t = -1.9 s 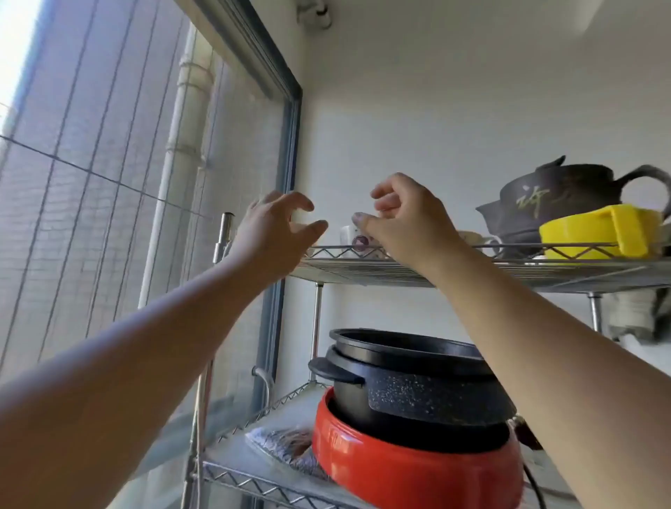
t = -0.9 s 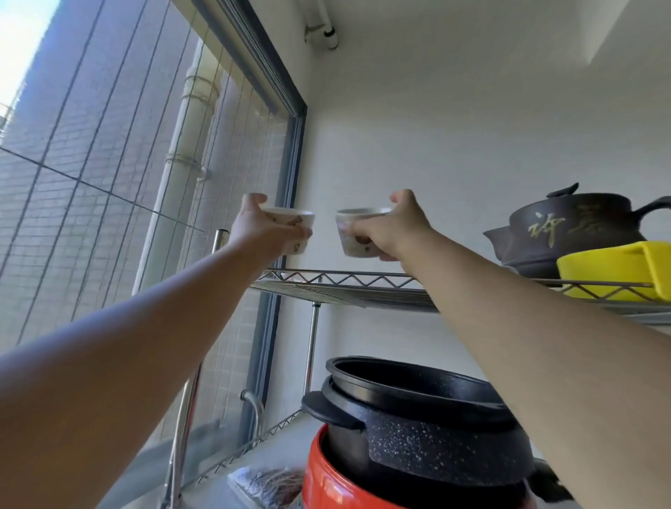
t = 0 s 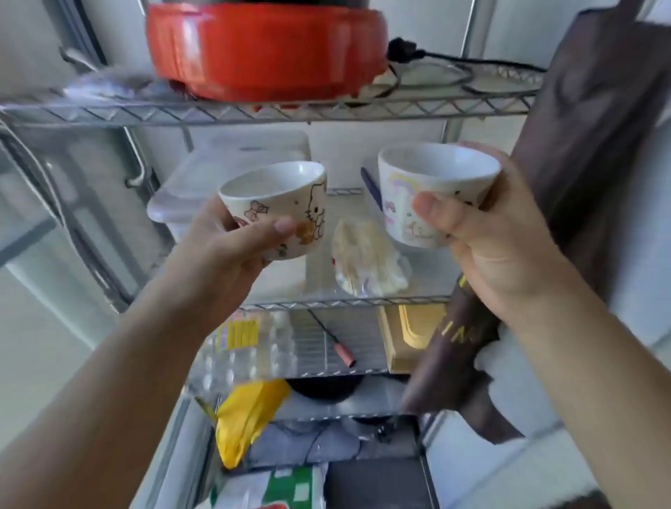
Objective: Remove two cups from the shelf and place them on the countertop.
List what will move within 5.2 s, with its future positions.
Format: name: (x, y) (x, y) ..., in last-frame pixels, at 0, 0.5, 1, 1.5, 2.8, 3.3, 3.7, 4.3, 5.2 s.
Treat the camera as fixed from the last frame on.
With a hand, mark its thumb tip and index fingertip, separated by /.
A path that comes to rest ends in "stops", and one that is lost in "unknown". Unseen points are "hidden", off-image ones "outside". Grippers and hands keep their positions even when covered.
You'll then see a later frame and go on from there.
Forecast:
white Hello Kitty cup: (276, 208) (467, 391) outside outside hidden hidden hidden hidden hidden
white cup with pastel cartoon print: (435, 193) (640, 466) outside hidden hidden hidden hidden hidden hidden
left hand: (302, 217)/(301, 181) (499, 433)/(481, 374) outside outside unknown
right hand: (408, 207)/(435, 155) (609, 498)/(657, 429) outside unknown

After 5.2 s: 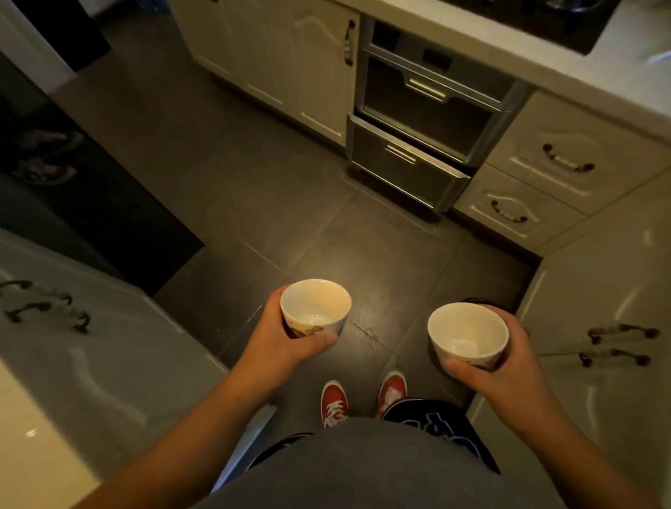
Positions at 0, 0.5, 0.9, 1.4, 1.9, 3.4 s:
white Hello Kitty cup: (316, 310) (334, 171) (261, 132) (212, 48) outside outside
white cup with pastel cartoon print: (468, 337) (458, 173) (353, 77) (308, 18) outside outside
left hand: (335, 340)/(306, 285) (354, 189)/(327, 159) (284, 137)/(247, 127) (232, 53)/(204, 43) outside outside
right hand: (439, 366)/(470, 306) (444, 204)/(460, 155) (350, 104)/(351, 58) (307, 46)/outside outside outside

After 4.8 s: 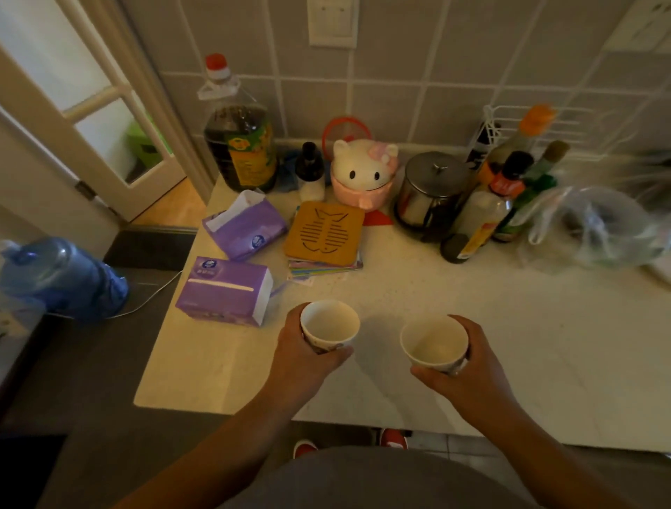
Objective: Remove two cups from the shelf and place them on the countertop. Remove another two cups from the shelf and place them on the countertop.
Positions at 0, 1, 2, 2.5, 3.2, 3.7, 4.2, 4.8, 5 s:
white Hello Kitty cup: (329, 325) (342, 304) (342, 304) (342, 304) (342, 304) (342, 304) (342, 304) hidden hidden
white cup with pastel cartoon print: (434, 344) (465, 326) (418, 326) (411, 314) (410, 308) (411, 308) (411, 308) hidden hidden
left hand: (354, 348)/(322, 302) (364, 325)/(331, 287) (331, 382)/(293, 334) (329, 394)/(290, 346) (329, 395)/(289, 352) (335, 470)/(327, 492) (338, 508)/outside outside outside
right hand: (411, 372)/(443, 319) (442, 356)/(472, 301) (399, 351)/(423, 304) (394, 338)/(419, 292) (395, 338)/(424, 282) (444, 442)/(447, 442) outside outside outside

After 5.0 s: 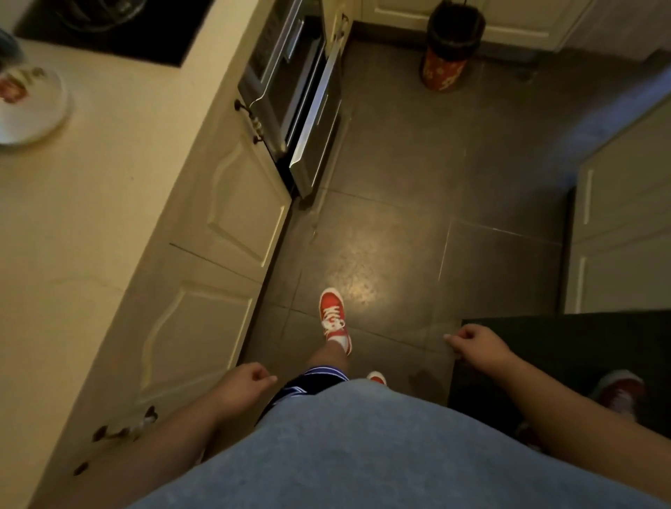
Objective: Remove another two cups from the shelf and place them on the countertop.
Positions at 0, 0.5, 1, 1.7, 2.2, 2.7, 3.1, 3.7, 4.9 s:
left hand: (276, 376)/(272, 382) (304, 220)/(296, 227) (405, 115)/(399, 121) (401, 28)/(396, 35) outside outside outside outside outside
right hand: (444, 337)/(449, 344) (470, 238)/(473, 249) (517, 214)/(520, 222) (556, 50)/(556, 59) (603, 62)/(609, 62) outside outside outside outside

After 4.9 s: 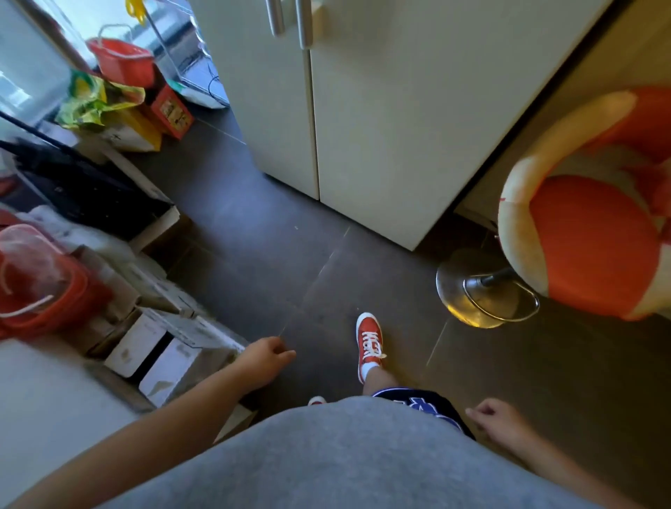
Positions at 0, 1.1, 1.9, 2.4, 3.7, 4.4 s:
left hand: (294, 351)/(290, 354) (151, 224)/(152, 233) (83, 107)/(83, 112) outside outside unknown
right hand: (468, 416)/(477, 427) (289, 159)/(297, 159) (170, 55)/(177, 56) outside outside unknown

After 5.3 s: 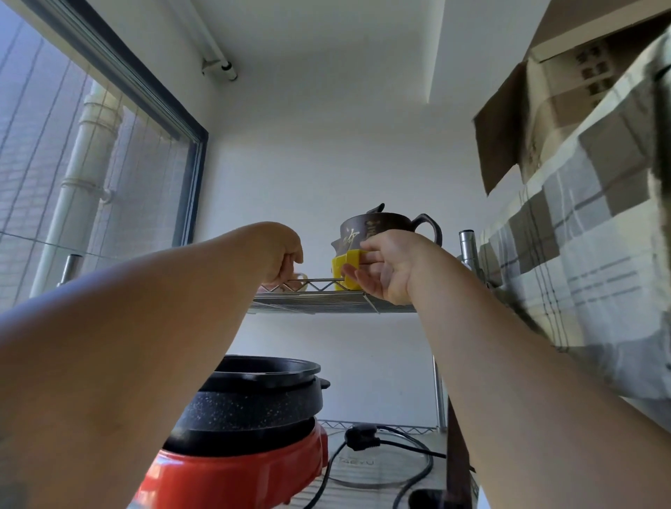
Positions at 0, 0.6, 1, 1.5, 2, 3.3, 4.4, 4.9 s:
white mug with round brown print: (285, 284) (285, 284) (260, 275) (250, 263) (211, 254) hidden hidden hidden
yellow mug: (349, 270) (346, 271) (348, 268) (327, 259) (271, 262) hidden hidden hidden
left hand: (296, 269)/(291, 265) (303, 263)/(300, 264) (267, 249)/(258, 263) (242, 259)/(232, 259) (157, 251)/(157, 250) unknown
right hand: (354, 249)/(344, 266) (348, 251)/(337, 267) (344, 250)/(343, 266) (344, 242)/(348, 260) (320, 238)/(324, 267) unknown

